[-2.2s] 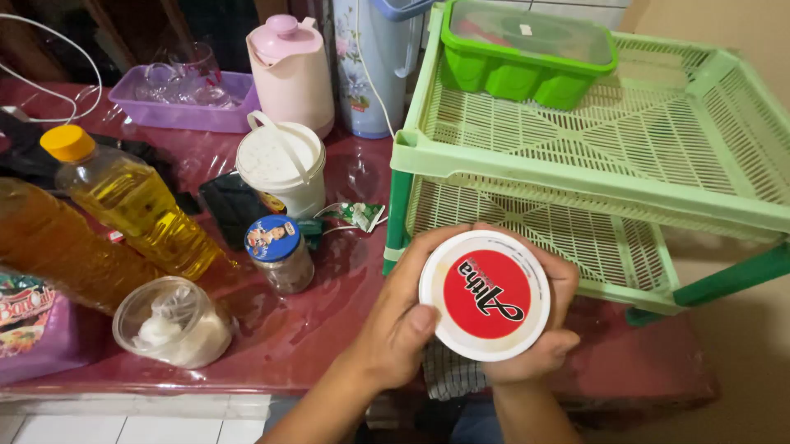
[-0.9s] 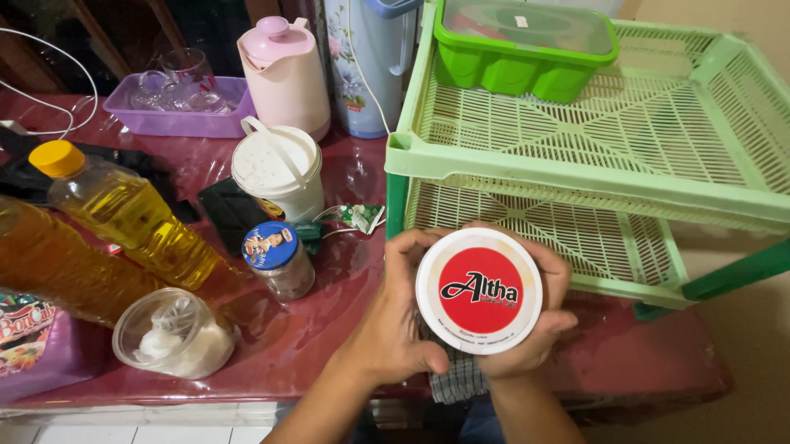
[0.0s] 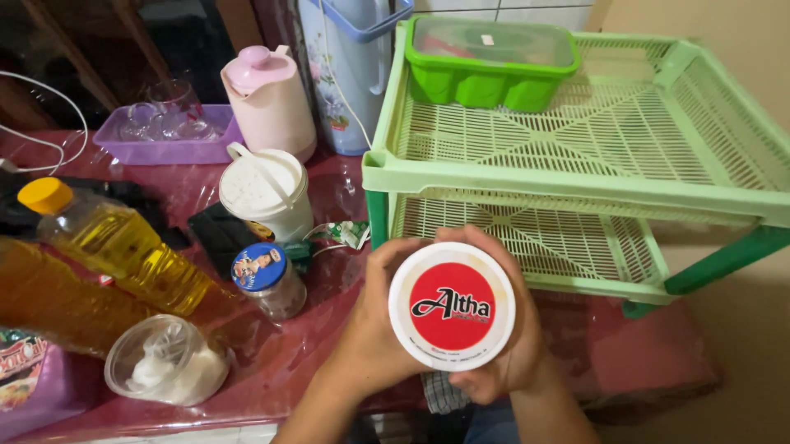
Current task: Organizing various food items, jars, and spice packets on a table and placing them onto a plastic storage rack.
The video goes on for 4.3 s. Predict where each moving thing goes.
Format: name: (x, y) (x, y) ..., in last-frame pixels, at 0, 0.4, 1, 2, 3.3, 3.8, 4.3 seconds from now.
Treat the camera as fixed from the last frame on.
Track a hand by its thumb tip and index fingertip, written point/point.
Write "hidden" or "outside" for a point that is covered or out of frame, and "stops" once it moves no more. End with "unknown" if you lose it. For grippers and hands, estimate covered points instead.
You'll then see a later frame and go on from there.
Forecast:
clear jar with red and white Altha lid: (452, 307) (450, 304) (642, 40) (612, 30) hidden hidden hidden
left hand: (468, 350)/(411, 243) (468, 323)/(413, 238) (638, 149)/outside (501, 86)/outside unknown
right hand: (460, 383)/(475, 231) (430, 377)/(481, 235) (621, 112)/outside (619, 12)/outside unknown

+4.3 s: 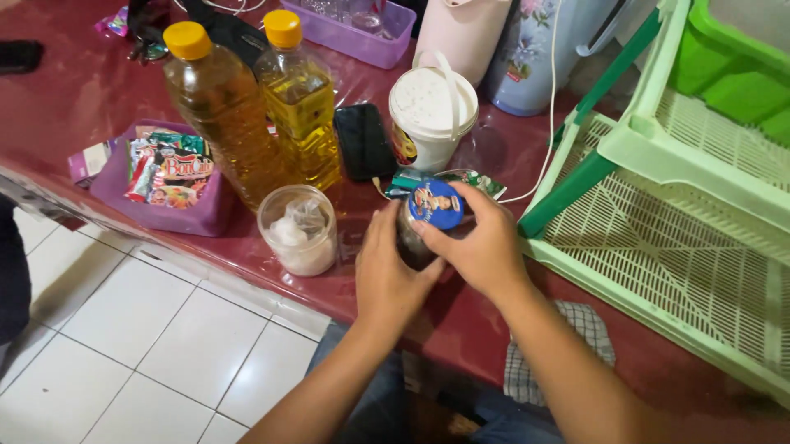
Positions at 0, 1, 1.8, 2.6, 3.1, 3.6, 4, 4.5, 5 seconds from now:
glass spice jar: (426, 231) (490, 279) (493, 260) (526, 272) (522, 271) (521, 286) (533, 292) (549, 283) (592, 287)
blue printed jar lid: (436, 205) (576, 259) (539, 259) (574, 279) (568, 276) (564, 299) (586, 307) (605, 291) (672, 272)
left hand: (436, 255)/(390, 200) (487, 313)/(488, 231) (484, 299)/(495, 222) (504, 305)/(537, 230) (504, 302)/(527, 236) (509, 316)/(534, 249) (514, 331)/(544, 259) (532, 321)/(557, 239) (547, 337)/(552, 226)
right hand: (419, 226)/(444, 187) (577, 295)/(572, 217) (533, 295)/(540, 221) (563, 319)/(577, 247) (555, 305)/(578, 259) (555, 307)/(581, 287) (553, 336)/(590, 270) (578, 317)/(607, 254) (691, 289)/(646, 250)

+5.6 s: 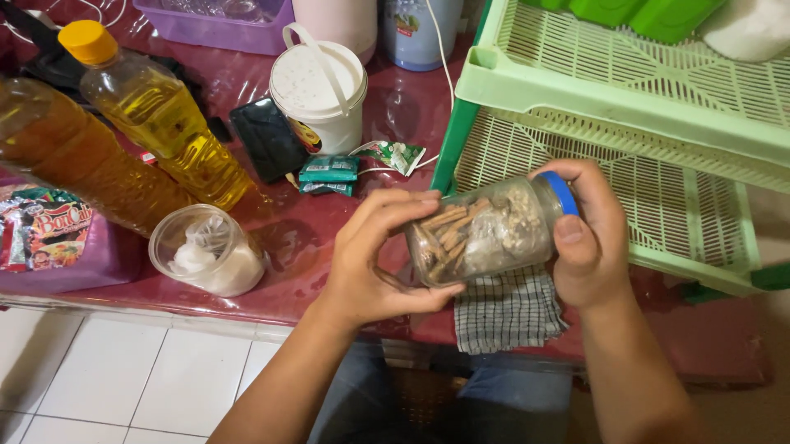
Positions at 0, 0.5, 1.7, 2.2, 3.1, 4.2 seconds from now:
glass spice jar: (486, 229) (470, 226) (519, 246) (515, 277) (503, 269) (485, 255)
blue printed jar lid: (558, 200) (547, 203) (549, 208) (533, 271) (534, 264) (523, 245)
left hand: (456, 286)/(432, 204) (437, 283)/(416, 198) (496, 282)/(481, 227) (502, 317)/(485, 245) (498, 309)/(476, 233) (487, 292)/(465, 223)
right hand: (565, 221)/(541, 177) (548, 227)/(536, 171) (546, 238)/(545, 176) (541, 320)/(539, 222) (507, 310)/(576, 250) (549, 319)/(559, 235)

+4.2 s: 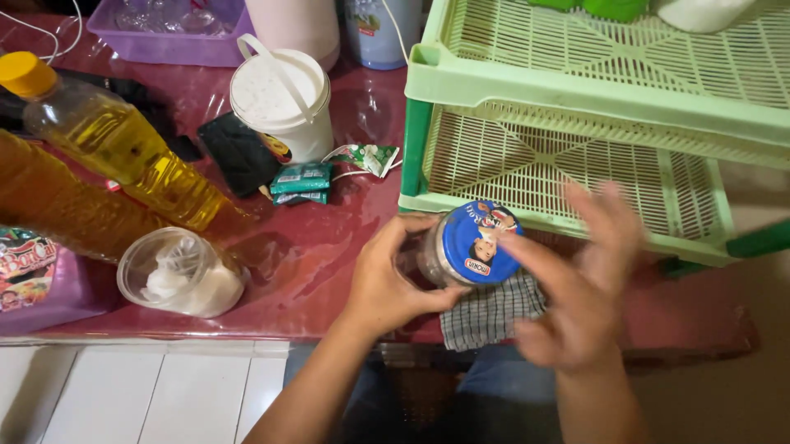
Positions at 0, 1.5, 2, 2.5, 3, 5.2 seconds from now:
clear jar with red and white Altha lid: (704, 14) (704, 14) (704, 14) (704, 14) outside hidden
glass spice jar: (457, 253) (467, 259) (515, 252) hidden outside hidden
blue printed jar lid: (481, 242) (490, 241) (542, 222) outside outside hidden
left hand: (462, 289)/(433, 223) (470, 315)/(467, 227) (505, 315)/(510, 193) outside outside (399, 171)/(385, 121)
right hand: (513, 314)/(515, 228) (462, 270)/(461, 207) (543, 316)/(531, 147) outside outside unknown

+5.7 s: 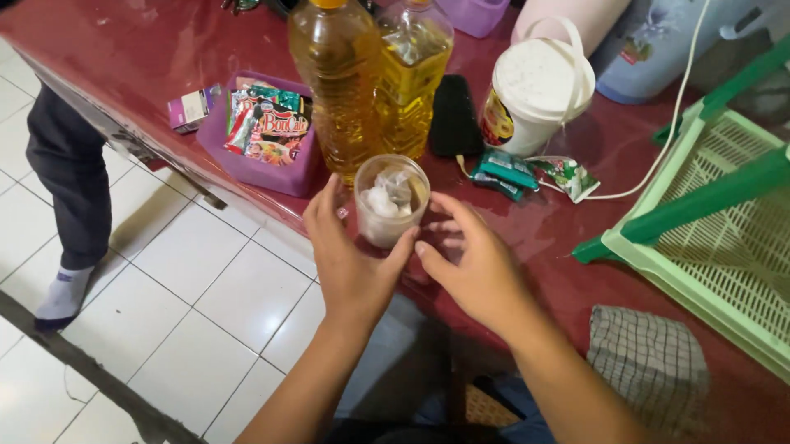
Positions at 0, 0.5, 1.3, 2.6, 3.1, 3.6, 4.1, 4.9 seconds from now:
clear plastic cup with bagged seasonings: (391, 201) (438, 205) (625, 317) (715, 337) outside outside outside (755, 235)
left hand: (410, 230)/(341, 180) (465, 240)/(425, 169) (603, 350)/(633, 264) (680, 402)/(711, 260) (778, 389)/outside (756, 426)/outside (732, 376)/(785, 273) (680, 285)/(700, 234)
right hand: (422, 251)/(431, 200) (470, 250)/(480, 201) (640, 336)/(661, 300) (644, 382)/(727, 289) (755, 390)/outside (735, 419)/outside (722, 357)/outside (702, 230)/(764, 203)

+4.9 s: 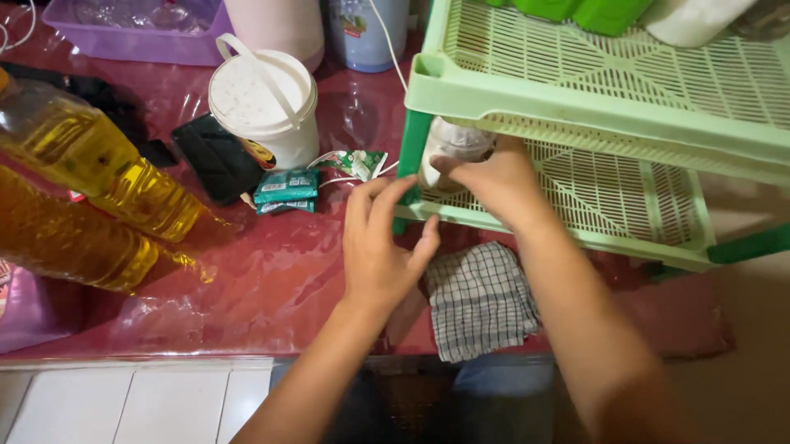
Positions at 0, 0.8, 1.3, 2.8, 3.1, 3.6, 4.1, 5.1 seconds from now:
clear plastic cup with bagged seasonings: (454, 150) (439, 144) stops
white date bucket with handle: (265, 107) (265, 107) (253, 111) (225, 196) (222, 193) (225, 193) (230, 192) (270, 209)
left hand: (433, 220)/(410, 177) (355, 212)/(334, 174) (258, 209)/(214, 176) (286, 261)/(143, 207) (283, 266)/(129, 212) (286, 263)/(140, 209) (290, 264)/(147, 207) (333, 275)/(242, 195)
right hand: (438, 159)/(467, 113) (456, 187)/(464, 171) (282, 110)/(293, 100) (312, 94)/(298, 102) (317, 92)/(300, 103) (321, 94)/(304, 104) (330, 101)/(315, 110) (370, 166)/(360, 149)

